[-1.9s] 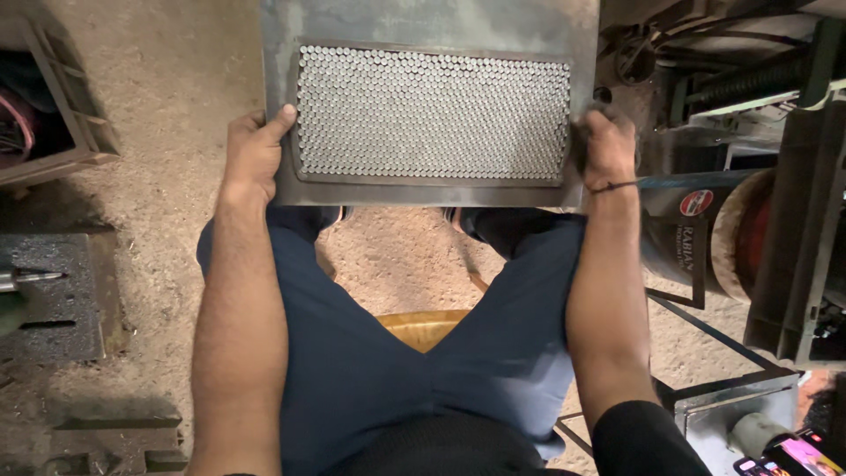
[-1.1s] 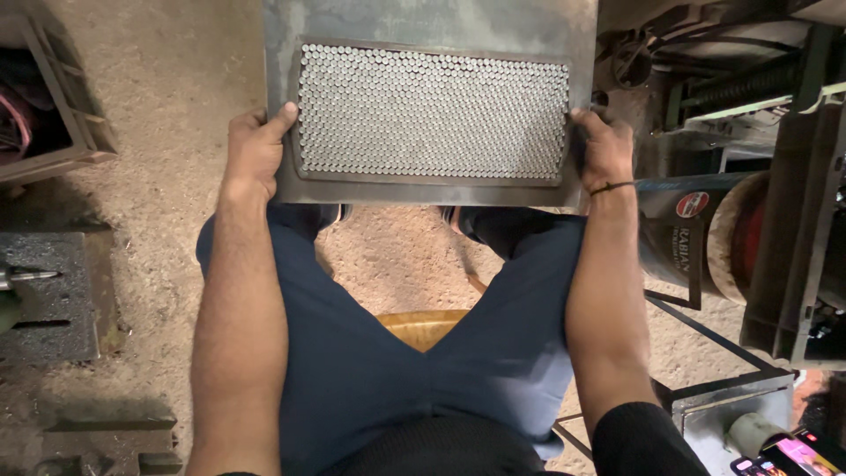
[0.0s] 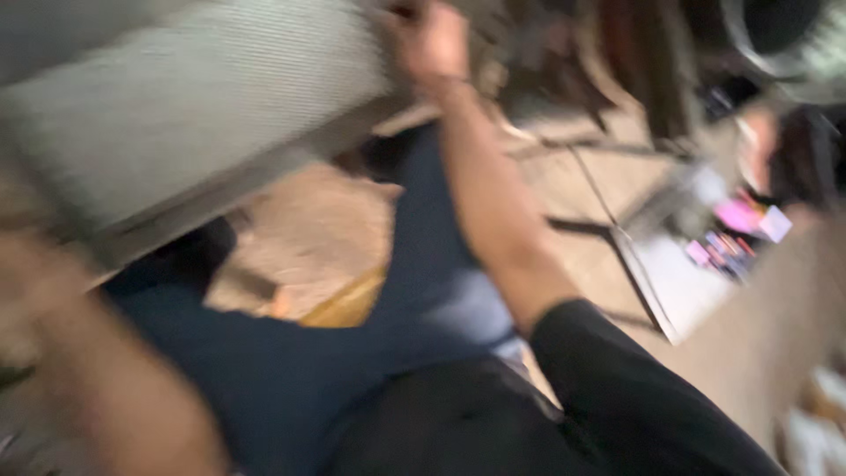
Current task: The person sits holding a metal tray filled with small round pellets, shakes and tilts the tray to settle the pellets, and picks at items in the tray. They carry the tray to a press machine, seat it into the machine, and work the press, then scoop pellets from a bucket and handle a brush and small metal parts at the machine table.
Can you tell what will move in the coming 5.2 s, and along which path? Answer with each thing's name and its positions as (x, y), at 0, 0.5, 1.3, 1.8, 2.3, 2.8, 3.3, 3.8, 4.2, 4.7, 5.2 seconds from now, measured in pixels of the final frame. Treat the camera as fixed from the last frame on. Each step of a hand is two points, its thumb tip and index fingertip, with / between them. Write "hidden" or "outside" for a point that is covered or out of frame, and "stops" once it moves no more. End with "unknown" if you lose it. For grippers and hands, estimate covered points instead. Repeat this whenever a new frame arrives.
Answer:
flat rectangular metal sheet tray: (185, 93) (194, 71) stops
rectangular frame packed with metal pellets: (198, 106) (205, 88) stops
handful of loose metal pellets: hidden hidden (466, 164) (675, 76) hidden hidden hidden hidden hidden hidden hidden
right hand: (377, 5)/outside (369, 73)/(344, 68) (431, 122)/(418, 122) (731, 54)/(703, 43) (830, 26)/(825, 28) (614, 168)/(617, 186) (665, 170)/(668, 194) (668, 169)/(669, 193) (668, 170)/(669, 194) (663, 171)/(667, 196) (636, 170)/(643, 180)

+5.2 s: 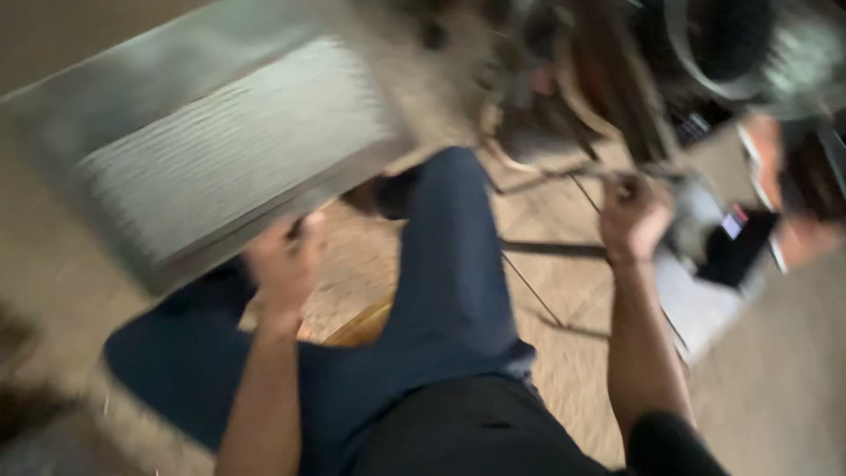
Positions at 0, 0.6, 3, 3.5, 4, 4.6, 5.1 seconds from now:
left hand: (313, 219)/(309, 229) (214, 296)/(220, 298) unknown
right hand: (610, 178)/(619, 186) (509, 136)/(524, 139) unknown

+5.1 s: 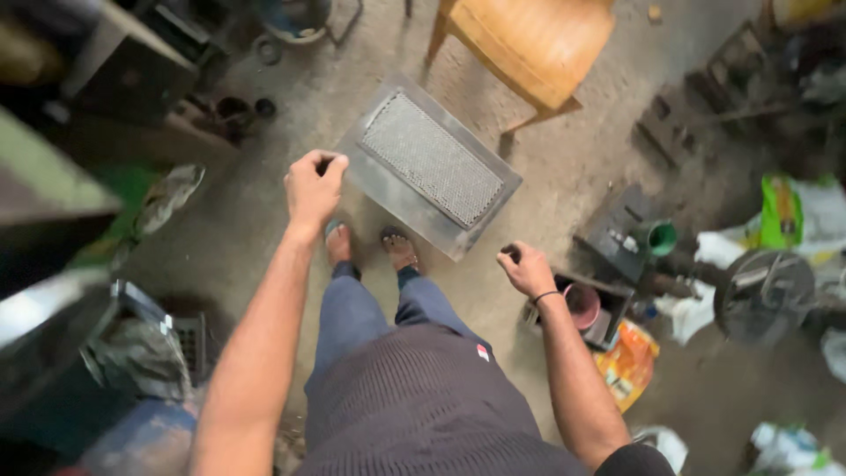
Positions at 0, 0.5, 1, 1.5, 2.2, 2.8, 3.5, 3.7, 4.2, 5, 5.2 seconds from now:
flat rectangular metal sheet tray: (426, 167) (402, 138) (409, 130) (400, 149) (443, 180) (111, 88) outside outside outside outside outside
rectangular frame packed with metal pellets: (431, 159) (404, 137) (412, 127) (401, 143) (442, 158) (23, 52) outside outside outside outside outside
left hand: (344, 161)/(341, 163) (345, 116)/(329, 98) (359, 88)/(356, 104) (331, 112)/(330, 127) (277, 167)/(301, 172) outside outside outside outside outside outside
right hand: (498, 256)/(504, 252) (453, 220)/(461, 228) (469, 190)/(462, 192) (484, 214)/(467, 224) (632, 185)/(603, 189) outside outside outside outside outside outside

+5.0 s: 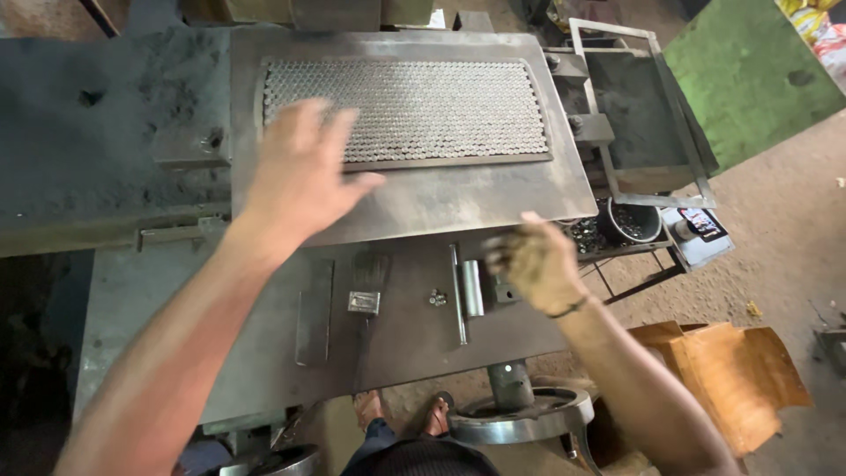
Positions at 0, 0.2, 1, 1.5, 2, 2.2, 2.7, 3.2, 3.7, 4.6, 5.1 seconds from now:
flat rectangular metal sheet tray: (410, 132) (409, 132) (398, 133) (399, 134) (401, 132) (401, 132) (397, 133) (396, 148) (407, 215) (488, 339) (596, 344)
rectangular frame packed with metal pellets: (403, 112) (404, 111) (393, 107) (397, 105) (397, 104) (395, 96) (386, 79) (385, 71) (386, 73) (383, 81) (389, 74)
left hand: (368, 179)/(339, 108) (419, 179)/(423, 69) (407, 179)/(420, 56) (409, 178)/(420, 54) (407, 175)/(423, 51) (405, 166)/(420, 45) (400, 151)/(415, 34) (396, 142)/(408, 27) (389, 143)/(409, 36) (393, 138)/(416, 31) (396, 138)/(394, 25)
right hand: (529, 214)/(518, 229) (465, 203)/(438, 217) (435, 201)/(422, 213) (437, 200)/(424, 212) (434, 201)/(425, 212) (434, 201)/(425, 212) (433, 202)/(421, 214) (434, 208)/(422, 220) (440, 279)/(422, 301) (525, 427)/(529, 407) (593, 387)/(586, 369)

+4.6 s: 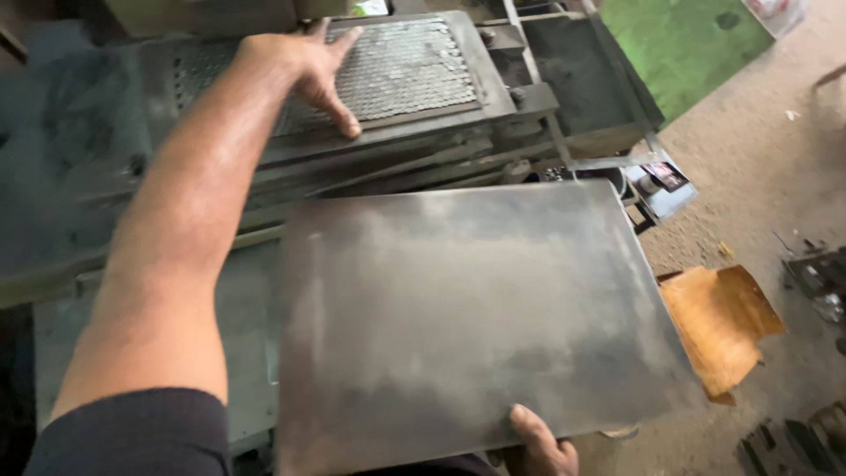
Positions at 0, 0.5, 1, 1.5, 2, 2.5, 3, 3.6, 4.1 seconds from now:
flat rectangular metal sheet tray: (476, 324) (580, 313) (512, 220) (350, 129) (361, 103) (446, 112) (510, 142) (544, 173) (607, 254)
rectangular frame packed with metal pellets: (324, 79) (324, 73) (251, 78) (251, 78) (251, 78) (251, 78) (251, 78) (285, 88) (285, 86)
left hand: (348, 137)/(354, 21) (349, 137)/(328, 18) (349, 300)/(311, 281) (213, 226)/(208, 231) (240, 172)/(218, 183) (324, 161)/(308, 187) (373, 162)/(346, 175) (313, 146)/(290, 126) (317, 152)/(292, 137)
right hand: (523, 405)/(526, 383) (583, 354)/(574, 337) (569, 300)/(548, 293) (419, 201)/(410, 215) (419, 165)/(422, 172) (491, 176)/(492, 182) (544, 205)/(544, 211) (566, 244)/(565, 253) (642, 348)/(628, 355)

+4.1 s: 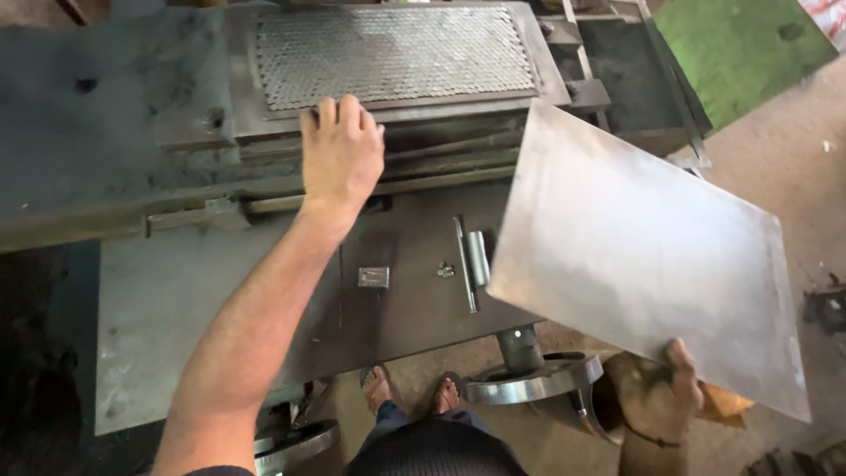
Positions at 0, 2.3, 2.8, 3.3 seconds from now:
flat rectangular metal sheet tray: (648, 258) (669, 388) (631, 369) (631, 369)
rectangular frame packed with metal pellets: (394, 58) hidden hidden (400, 16)
right hand: (674, 353)/(659, 358) (651, 402)/(647, 401) (675, 296)/(672, 294) (589, 16)/(590, 28)

